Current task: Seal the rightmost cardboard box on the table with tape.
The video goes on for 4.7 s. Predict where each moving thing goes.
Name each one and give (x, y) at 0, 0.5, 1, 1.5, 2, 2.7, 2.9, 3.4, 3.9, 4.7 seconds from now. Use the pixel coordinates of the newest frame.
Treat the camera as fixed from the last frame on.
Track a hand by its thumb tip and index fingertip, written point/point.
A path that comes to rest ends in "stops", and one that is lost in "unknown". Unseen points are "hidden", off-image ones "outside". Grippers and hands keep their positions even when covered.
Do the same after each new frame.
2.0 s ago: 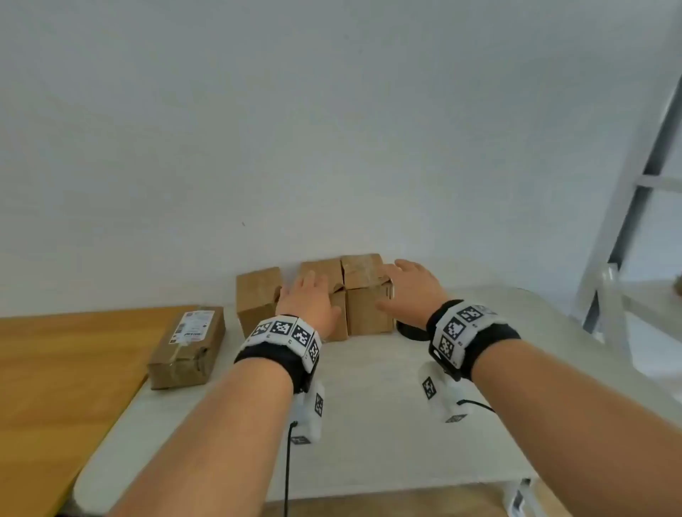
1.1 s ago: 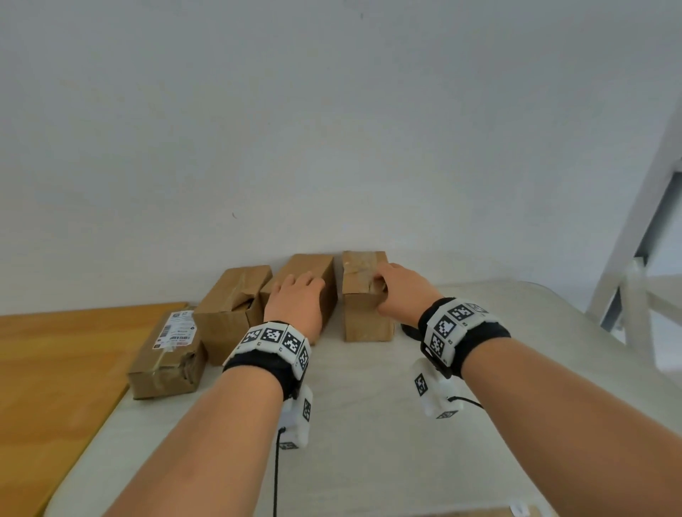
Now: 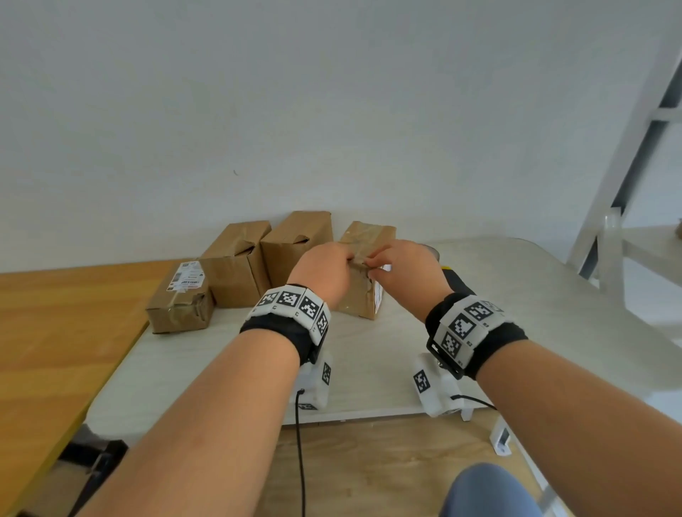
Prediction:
taped cardboard box with side label: (363, 271) (358, 267) (357, 268) (357, 270) (352, 264) (366, 254) (365, 252) (364, 249) (358, 259) (376, 267)
roll of black tape: (432, 255) (432, 255) (432, 255) (432, 255) (432, 255) (423, 255) (422, 253) (433, 231) (440, 227) (431, 221)
left hand: (341, 257)/(355, 257) (338, 257)/(351, 263) (339, 261)/(356, 258) (322, 253)/(342, 250) (331, 253)/(333, 261) (359, 250)/(366, 242) (363, 246)/(368, 244) (374, 241)/(368, 239) (345, 265)/(345, 242) (398, 223)/(395, 237)
right hand: (369, 264)/(364, 261) (366, 251)/(382, 267) (370, 261)/(375, 266) (378, 247)/(366, 242) (370, 252)/(360, 243) (422, 265)/(422, 255) (425, 263)/(421, 257) (430, 240)/(426, 246) (440, 235)/(433, 226) (438, 237)/(426, 232)

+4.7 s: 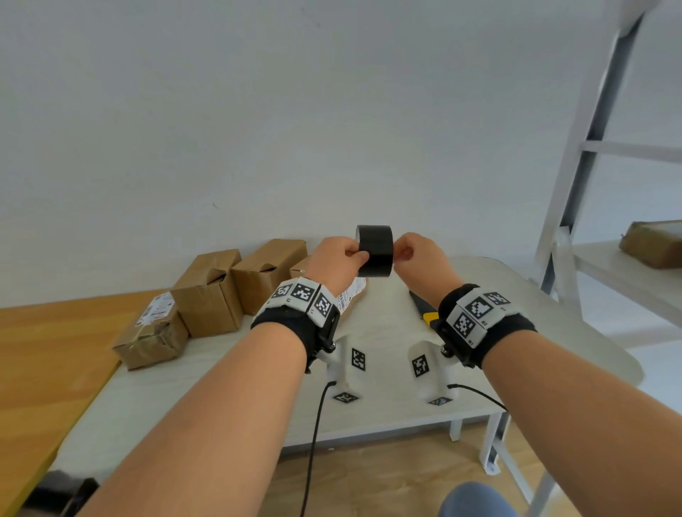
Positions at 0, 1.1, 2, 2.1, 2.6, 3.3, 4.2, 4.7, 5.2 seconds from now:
roll of black tape: (374, 250) (359, 252) (359, 255) (361, 254) (376, 265) (378, 279) (362, 282) (363, 279) (358, 287)
left hand: (365, 249)/(363, 262) (338, 245)/(345, 239) (338, 242)/(341, 243) (340, 242)/(342, 244) (354, 245)/(355, 245) (340, 239)/(344, 246) (325, 251)/(328, 257) (318, 250)/(319, 258) (319, 256)/(310, 264)
right hand: (403, 261)/(392, 256) (373, 258)/(366, 253) (369, 259)/(357, 253) (369, 257)/(360, 250) (381, 255)/(378, 254) (371, 250)/(377, 263) (356, 253)/(370, 257) (344, 248)/(367, 256) (335, 259)/(354, 262)

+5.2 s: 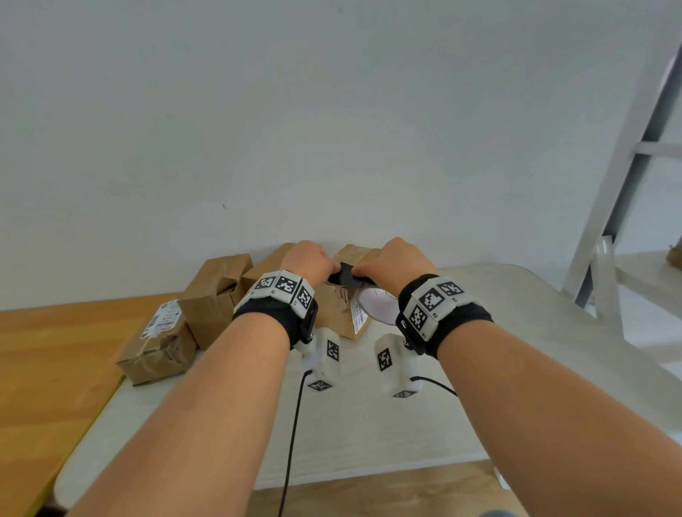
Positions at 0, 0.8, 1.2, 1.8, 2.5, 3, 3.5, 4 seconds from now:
roll of black tape: (380, 301) (382, 309) (384, 315) (386, 322) (398, 310) (400, 318) (396, 317) (408, 306)
left hand: (337, 265)/(327, 272) (337, 277)/(324, 278) (339, 282)/(328, 286) (342, 273)/(355, 276) (357, 275)/(357, 293) (356, 275)/(364, 282) (356, 275)/(364, 281) (355, 279)/(364, 297)
right hand: (356, 270)/(377, 273) (360, 281)/(381, 280) (361, 285)/(382, 286) (366, 289)/(382, 295) (372, 286)/(395, 287) (377, 290)/(394, 296) (384, 291)/(393, 293) (402, 269)/(405, 284)

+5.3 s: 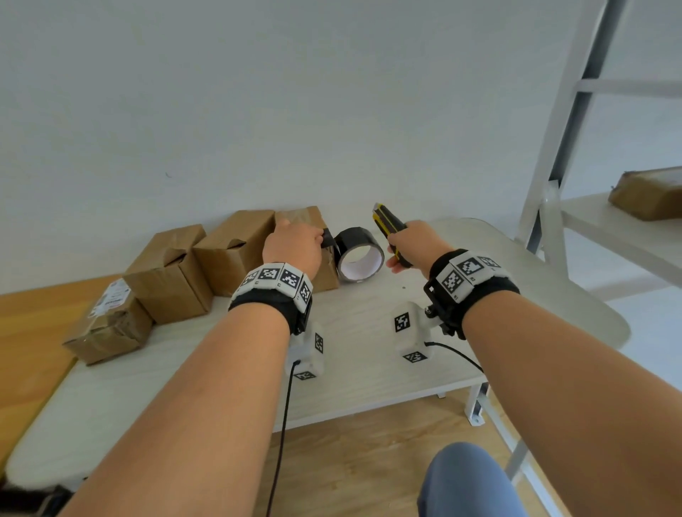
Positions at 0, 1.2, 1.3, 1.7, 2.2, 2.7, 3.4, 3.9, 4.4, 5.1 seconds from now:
black and yellow utility knife: (391, 230) (359, 237) (357, 238) (351, 238) (344, 236) (356, 247) (360, 240) (395, 244) (399, 285) (396, 284)
left hand: (312, 230)/(316, 248) (311, 231)/(317, 239) (308, 234)/(318, 242) (306, 239)/(320, 238) (315, 243)/(322, 242) (310, 243)/(319, 241) (307, 244)/(317, 238) (303, 242)/(322, 230) (302, 238)/(321, 227) (300, 234)/(321, 227)
right hand: (390, 243)/(389, 245) (370, 241)/(357, 232) (373, 246)/(354, 240) (368, 251)/(360, 254) (359, 243)/(355, 249) (371, 243)/(368, 253) (382, 241)/(379, 252) (401, 252)/(397, 255) (397, 263)/(401, 275) (370, 242)/(366, 249)

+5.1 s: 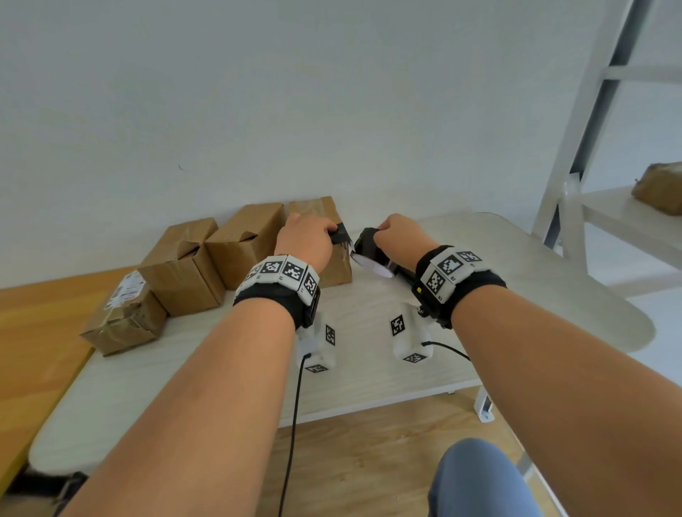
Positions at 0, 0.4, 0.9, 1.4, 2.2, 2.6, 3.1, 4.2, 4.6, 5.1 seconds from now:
roll of black tape: (373, 253) (396, 247) (416, 240) stops
left hand: (314, 227)/(334, 220) (317, 237)/(333, 236) (309, 242)/(338, 218) (309, 241)/(336, 222) (307, 237)/(332, 223) (308, 238)/(330, 224) (308, 236)/(337, 221) (343, 232)/(341, 227) (326, 236)/(337, 225) (328, 230)/(337, 223)
right hand: (384, 236)/(379, 242) (403, 235)/(404, 238) (377, 233)/(359, 213) (357, 243)/(344, 237) (347, 240)/(345, 241) (342, 241)/(346, 246) (344, 247)/(347, 250) (360, 251)/(348, 257) (347, 243)/(342, 244) (345, 240)/(344, 244)

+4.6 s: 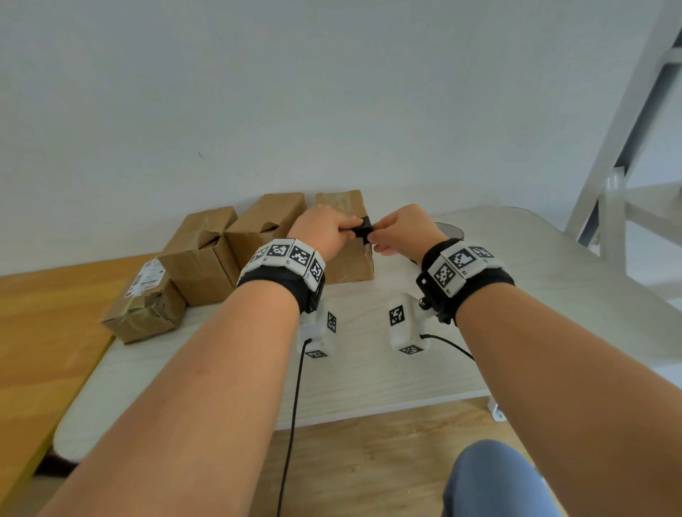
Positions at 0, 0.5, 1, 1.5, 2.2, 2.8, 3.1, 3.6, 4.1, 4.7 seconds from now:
taped cardboard box with side label: (346, 237) (346, 236) (347, 237) (345, 235) (342, 234) (339, 231) (343, 243) (341, 250) (345, 248) (348, 248)
left hand: (350, 229)/(362, 218) (353, 222)/(361, 216) (351, 222)/(362, 214) (342, 212)/(355, 206) (332, 222)/(342, 217) (325, 230)/(310, 206) (314, 231)/(319, 215) (320, 253)/(326, 236) (322, 242)/(323, 230) (336, 240)/(325, 241)
right hand: (372, 236)/(367, 237) (370, 233)/(368, 237) (376, 237)/(369, 244) (383, 229)/(369, 228) (364, 227)/(363, 237) (363, 226)/(364, 239) (377, 238)/(357, 207) (346, 240)/(348, 236) (359, 233)/(345, 227) (361, 234)/(344, 229)

